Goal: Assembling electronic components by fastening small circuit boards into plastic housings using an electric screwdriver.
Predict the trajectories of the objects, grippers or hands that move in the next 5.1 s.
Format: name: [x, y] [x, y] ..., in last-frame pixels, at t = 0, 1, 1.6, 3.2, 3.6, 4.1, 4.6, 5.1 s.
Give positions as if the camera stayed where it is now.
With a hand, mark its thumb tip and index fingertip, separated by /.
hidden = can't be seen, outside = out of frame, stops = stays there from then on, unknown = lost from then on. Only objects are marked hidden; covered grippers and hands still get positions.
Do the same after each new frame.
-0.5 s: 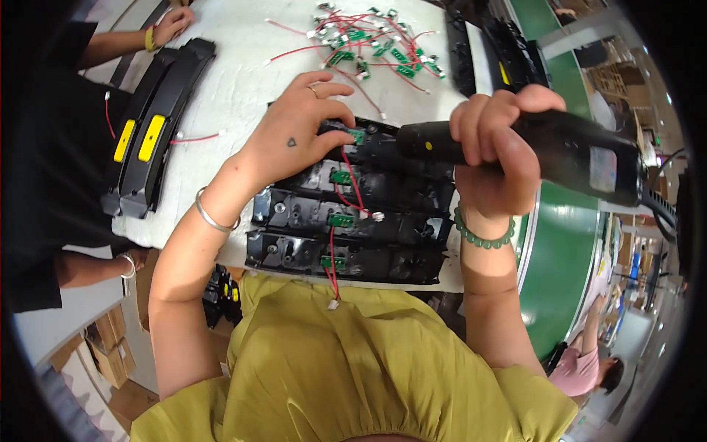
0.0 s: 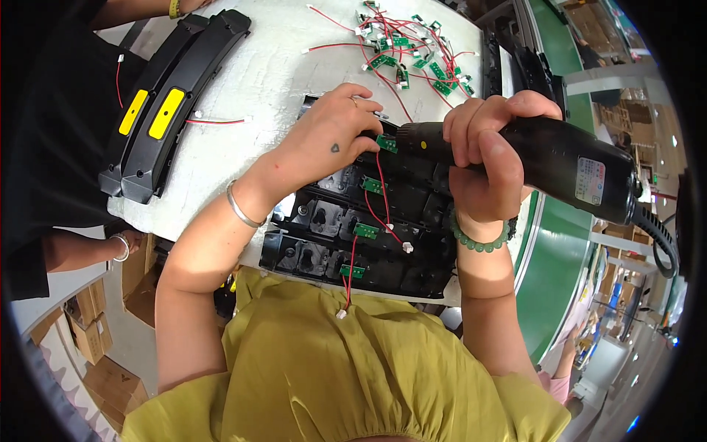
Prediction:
black electric screwdriver: [524, 154] [519, 132] [569, 213] [577, 305] [573, 305] [562, 304] [541, 214] [510, 166]
left hand: [370, 145]/[376, 127] [371, 143]/[371, 129] [366, 142]/[374, 122] [449, 204]/[478, 189] [447, 202]/[503, 184] [424, 202]/[500, 191] [376, 121]/[391, 99] [386, 133]/[391, 116]
right hand: [486, 136]/[522, 94] [452, 116]/[475, 81] [562, 194]/[575, 186] [602, 356]/[632, 336] [598, 358]/[633, 333] [580, 355]/[626, 334] [540, 205]/[577, 155] [475, 139]/[508, 103]

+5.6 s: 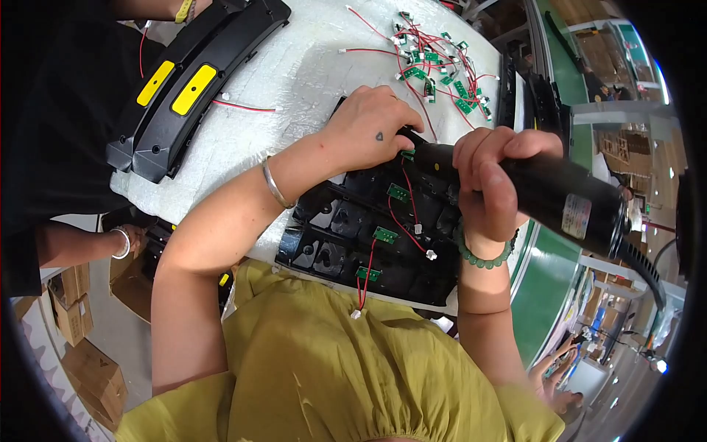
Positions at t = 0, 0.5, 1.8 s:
black electric screwdriver: [524, 186] [517, 182] [529, 260]
left hand: [405, 142]/[417, 126] [404, 142]/[417, 127] [382, 152]/[386, 137]
right hand: [483, 160]/[520, 142] [458, 157]/[501, 140] [551, 223]/[545, 212]

